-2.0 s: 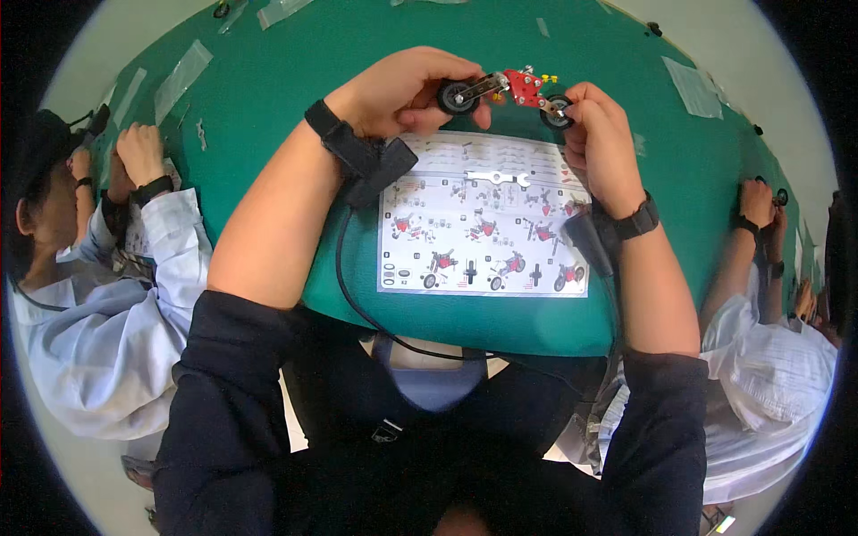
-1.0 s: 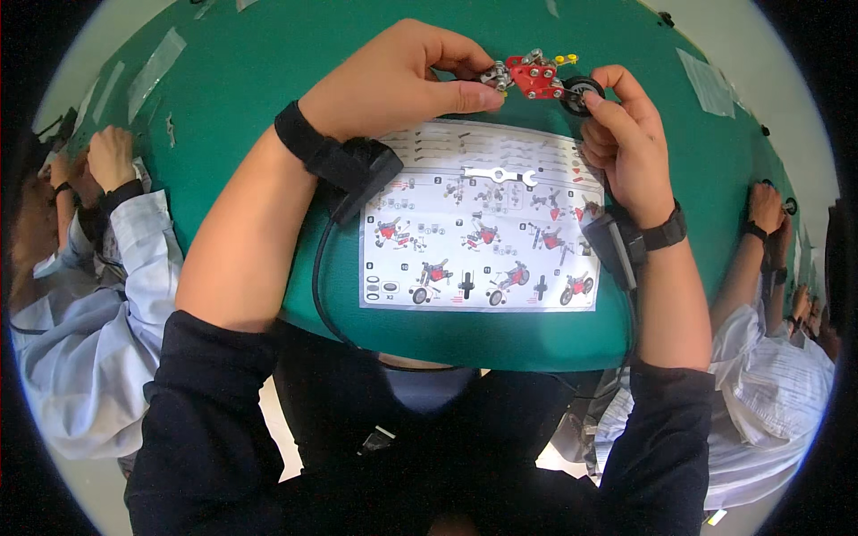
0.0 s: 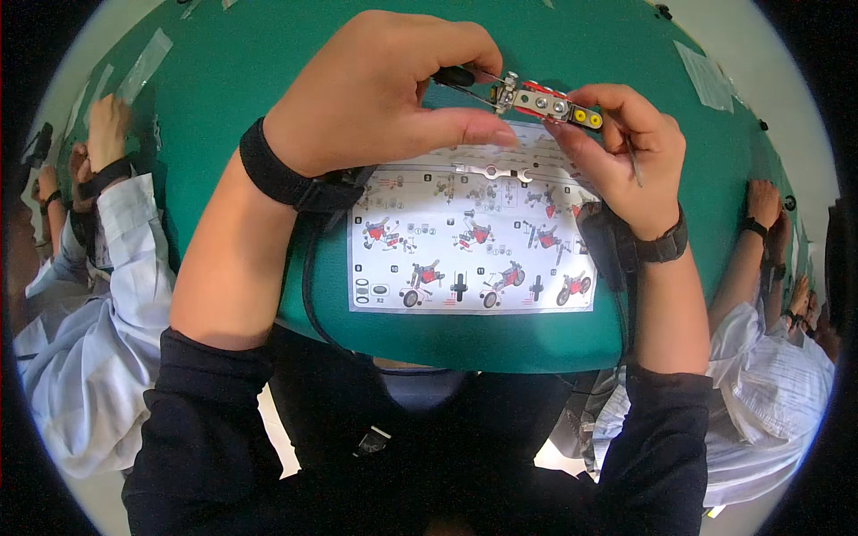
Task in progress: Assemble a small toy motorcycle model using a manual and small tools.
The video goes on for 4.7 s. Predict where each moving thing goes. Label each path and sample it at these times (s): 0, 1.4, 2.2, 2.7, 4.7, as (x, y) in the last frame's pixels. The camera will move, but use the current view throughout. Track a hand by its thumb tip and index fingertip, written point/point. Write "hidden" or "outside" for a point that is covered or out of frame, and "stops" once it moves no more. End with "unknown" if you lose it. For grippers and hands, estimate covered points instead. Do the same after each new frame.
red toy motorcycle model: (531, 99) (535, 127) (532, 127) (554, 129) (566, 113)
thin metal screwdriver: (634, 163) (633, 234) (622, 211) (632, 193) (625, 215)
left hand: (490, 131)/(502, 74) (495, 141)/(528, 100) (499, 147)/(520, 103) (477, 124)/(545, 97) (533, 115)/(543, 57)
right hand: (564, 132)/(572, 100) (559, 165)/(578, 135) (539, 180)/(554, 140) (553, 161)/(566, 114) (562, 146)/(578, 117)

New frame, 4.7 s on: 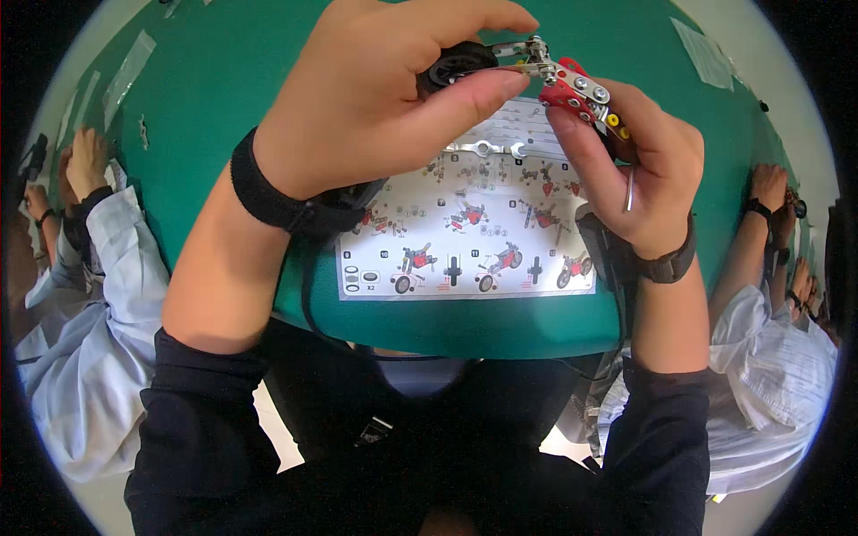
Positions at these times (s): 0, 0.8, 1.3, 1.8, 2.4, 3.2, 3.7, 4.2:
red toy motorcycle model: (560, 83) (576, 80) (600, 48) (600, 47) (594, 81) (547, 87) (595, 117) (563, 103)
thin metal screwdriver: (629, 190) hidden hidden hidden (668, 169) (639, 173) (633, 212) hidden
left hand: (524, 84)/(532, 23) outside/(443, 5) outside (470, 48)/(435, 41) (515, 109)/(523, 53) (508, 135)/(494, 65) (549, 159)/(514, 75) (580, 116)/(558, 93)
right hand: (558, 119)/(573, 88) (588, 103)/(573, 72) (609, 71)/(610, 58) (610, 79)/(608, 51) (589, 120)/(599, 65) (549, 194)/(615, 48) (586, 143)/(608, 88) (549, 149)/(573, 109)

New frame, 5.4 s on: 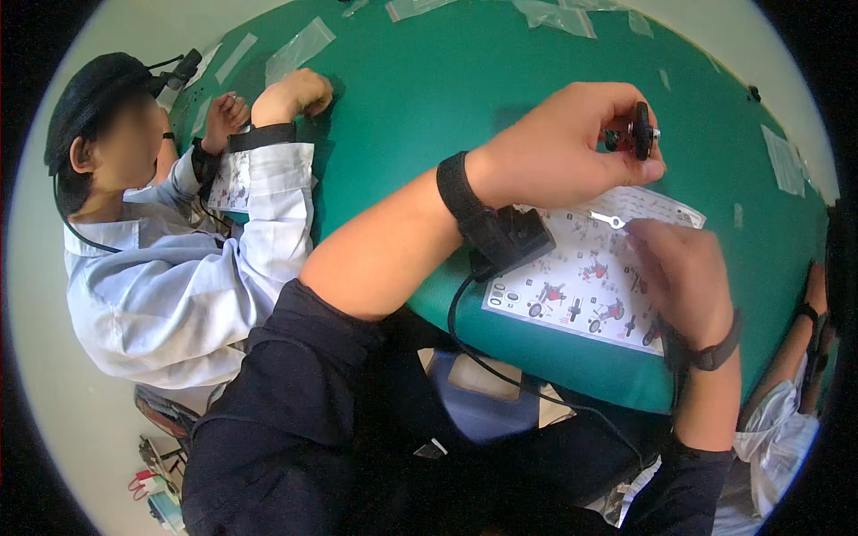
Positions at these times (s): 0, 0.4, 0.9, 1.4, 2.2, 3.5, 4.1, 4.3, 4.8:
red toy motorcycle model: (633, 137) (642, 141) (620, 164) (630, 189) (647, 202) (659, 170) (633, 151) stops
thin metal screwdriver: hidden hidden (662, 218) (679, 203) (673, 221) (667, 219) (658, 200) (656, 196) hidden
left hand: (655, 179)/(652, 149) (657, 172)/(660, 157) (654, 130)/(645, 180) (658, 168)/(665, 192) (662, 170)/(668, 179) (652, 193)/(655, 172) (647, 161)/(650, 152) (637, 133)/(649, 128) (634, 160)/(651, 121)
right hand: (644, 256)/(638, 240) (658, 221)/(655, 197) (673, 223)/(677, 224) (685, 221)/(687, 215) (681, 251)/(680, 228) (675, 236)/(678, 225) (670, 224)/(670, 220) (671, 213)/(674, 220) (667, 217)/(674, 230)

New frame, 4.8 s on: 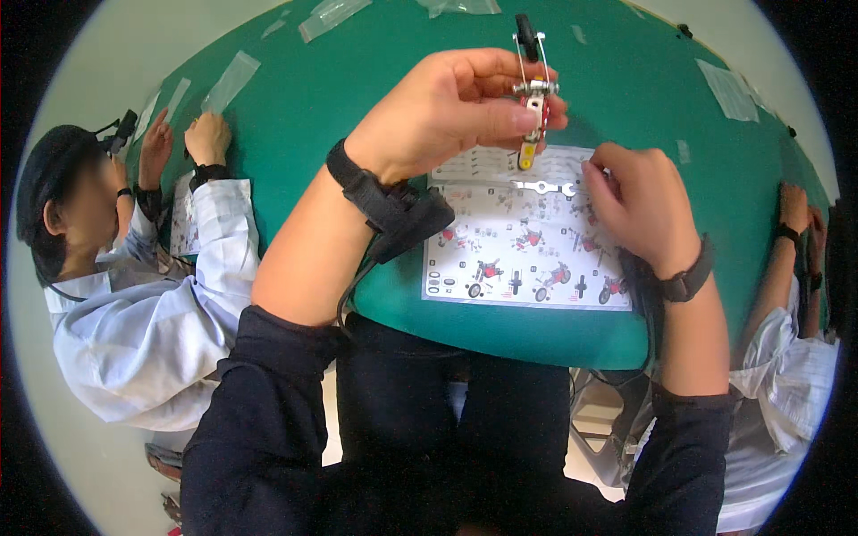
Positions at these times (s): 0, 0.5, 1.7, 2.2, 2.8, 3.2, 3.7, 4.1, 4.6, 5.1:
red toy motorcycle model: (535, 105) (530, 107) (493, 78) (553, 274) (604, 436) (581, 513) outside outside outside outside
left hand: (534, 118)/(552, 79) (541, 132)/(542, 97) (502, 83)/(490, 34) (541, 318)/(531, 202) (442, 533)/(485, 337) outside/(482, 466) unknown
right hand: (596, 171)/(609, 183) (592, 187)/(606, 196) (588, 195)/(608, 176) (558, 348)/(559, 297) (609, 470)/(634, 390) (596, 529)/(657, 411) outside/(676, 447) outside/(694, 449) outside/(682, 499) outside/(644, 474)

